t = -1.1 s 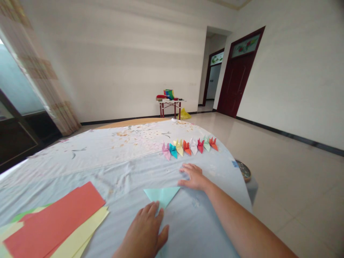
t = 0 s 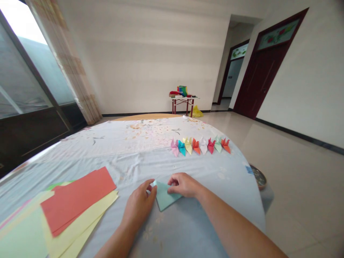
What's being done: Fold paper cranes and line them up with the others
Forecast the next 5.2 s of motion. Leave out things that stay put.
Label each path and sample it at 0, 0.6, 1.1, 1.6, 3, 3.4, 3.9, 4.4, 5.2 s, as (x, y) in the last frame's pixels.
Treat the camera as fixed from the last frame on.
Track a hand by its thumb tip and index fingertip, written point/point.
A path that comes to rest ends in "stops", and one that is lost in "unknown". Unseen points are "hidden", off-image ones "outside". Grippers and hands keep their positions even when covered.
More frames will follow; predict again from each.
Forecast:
mint green origami paper: (164, 195) (160, 179) (160, 178) (157, 186) (164, 195) (163, 197) (161, 197) (166, 195) (169, 197)
left hand: (155, 187)/(155, 181) (158, 184)/(154, 177) (157, 184)/(155, 177) (162, 186)/(156, 176) (159, 185)/(162, 186) (161, 190)/(159, 181) (160, 184)/(155, 174) (160, 192)/(163, 182) (162, 200)/(167, 190)
right hand: (168, 192)/(169, 188) (165, 182)/(168, 182) (166, 186)/(166, 187) (163, 192)/(166, 192) (170, 186)/(166, 184) (170, 188)/(166, 180) (170, 187)/(167, 180) stops

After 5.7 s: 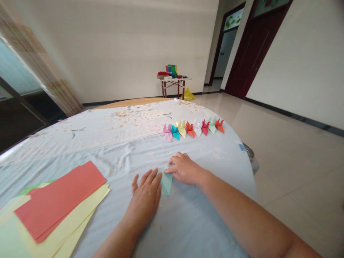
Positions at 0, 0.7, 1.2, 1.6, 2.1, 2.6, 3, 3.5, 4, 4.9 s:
mint green origami paper: (166, 183) (165, 185) (162, 183) (160, 184) (160, 182) stops
left hand: (159, 186)/(163, 175) (158, 186)/(163, 176) (162, 196)/(159, 185) (161, 197)/(156, 194) (160, 196)/(158, 185) (169, 204)/(170, 193) (162, 211)/(168, 195) (163, 205)/(169, 193) (163, 204)/(168, 195) (164, 206)/(168, 197)
right hand: (172, 173)/(164, 174) (163, 173)/(155, 171) (163, 175)/(156, 174) (164, 175)/(160, 175) (164, 173)/(164, 173) (168, 175)/(162, 170) (176, 176)/(170, 172) (174, 176)/(170, 173) (172, 174)/(171, 174) (163, 172)/(164, 173)

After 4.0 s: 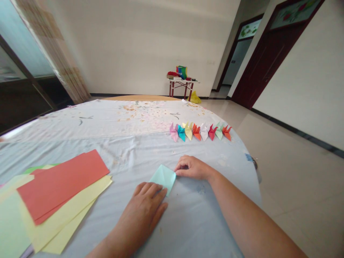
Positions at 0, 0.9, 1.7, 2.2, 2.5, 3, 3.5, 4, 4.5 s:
left hand: (165, 203)/(170, 195) (166, 205)/(170, 197) (171, 213)/(174, 195) (172, 213)/(174, 197) (169, 207)/(169, 198) (172, 211)/(174, 197) stops
right hand: (176, 174)/(175, 174) (166, 171)/(167, 172) (163, 174)/(166, 174) (163, 174)/(165, 173) (163, 174)/(165, 174) (164, 174)/(166, 174) (164, 175)/(166, 171) (166, 176)/(173, 165) (165, 175)/(173, 167)

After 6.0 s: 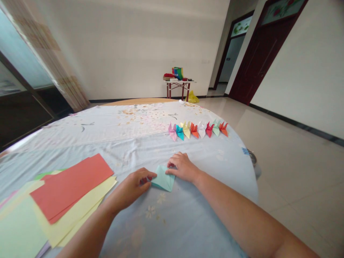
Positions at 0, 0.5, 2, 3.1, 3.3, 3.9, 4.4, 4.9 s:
left hand: (149, 183)/(157, 178) (155, 180)/(159, 184) (162, 196)/(167, 183) (161, 198)/(169, 186) (161, 198)/(170, 185) (162, 198)/(170, 186) (162, 196)/(169, 185) (160, 197)/(160, 181)
right hand: (165, 174)/(169, 168) (164, 186)/(164, 177) (170, 192)/(169, 180) (169, 188)/(169, 180) (169, 190)/(169, 180) (168, 191)/(168, 179) (169, 193)/(163, 179) (169, 193)/(164, 180)

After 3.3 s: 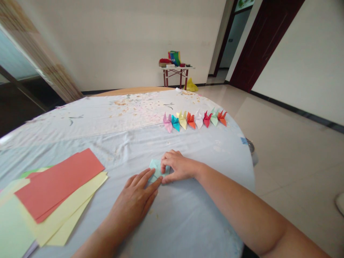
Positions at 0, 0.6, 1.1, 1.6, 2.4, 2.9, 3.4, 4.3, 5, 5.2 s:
mint green origami paper: (157, 171) (158, 170) (157, 169) (157, 173) (157, 172) (157, 174) (158, 171) (155, 176) stops
left hand: (154, 192)/(163, 179) (155, 193)/(163, 180) (155, 191)/(162, 180) (153, 191)/(153, 175) (160, 203)/(162, 183) (159, 210)/(165, 189) (161, 198)/(161, 181) (151, 167)/(152, 168) (153, 168)/(151, 168) (151, 168)/(149, 168)
right hand: (162, 185)/(163, 174) (161, 185)/(162, 173) (162, 187)/(157, 173) (162, 187)/(157, 174) (162, 180)/(155, 170) (161, 175)/(155, 170) (158, 161)/(158, 158) (155, 169)/(156, 160) (154, 170)/(155, 165) (153, 169)/(155, 166)

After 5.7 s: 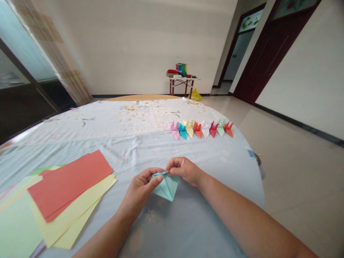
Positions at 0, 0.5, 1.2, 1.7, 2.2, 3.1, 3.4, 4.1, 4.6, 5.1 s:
mint green origami paper: (167, 186) (166, 184) (165, 187) (165, 186) (166, 176) (163, 180) (165, 178) (169, 180) stops
left hand: (162, 175)/(164, 173) (164, 175)/(163, 169) (163, 175)/(162, 179) (162, 176)/(161, 180) (161, 180)/(160, 174) (162, 175)/(157, 164) (162, 176)/(156, 164) (163, 186)/(169, 181) (165, 189)/(170, 186) (165, 190)/(172, 188)
right hand: (167, 174)/(166, 172) (167, 174)/(165, 172) (164, 177)/(166, 177) (168, 174)/(167, 177) (169, 164)/(167, 169) (166, 168)/(165, 162) (167, 169)/(165, 160) (178, 172)/(170, 170) (179, 178)/(174, 176) (182, 176)/(176, 174)

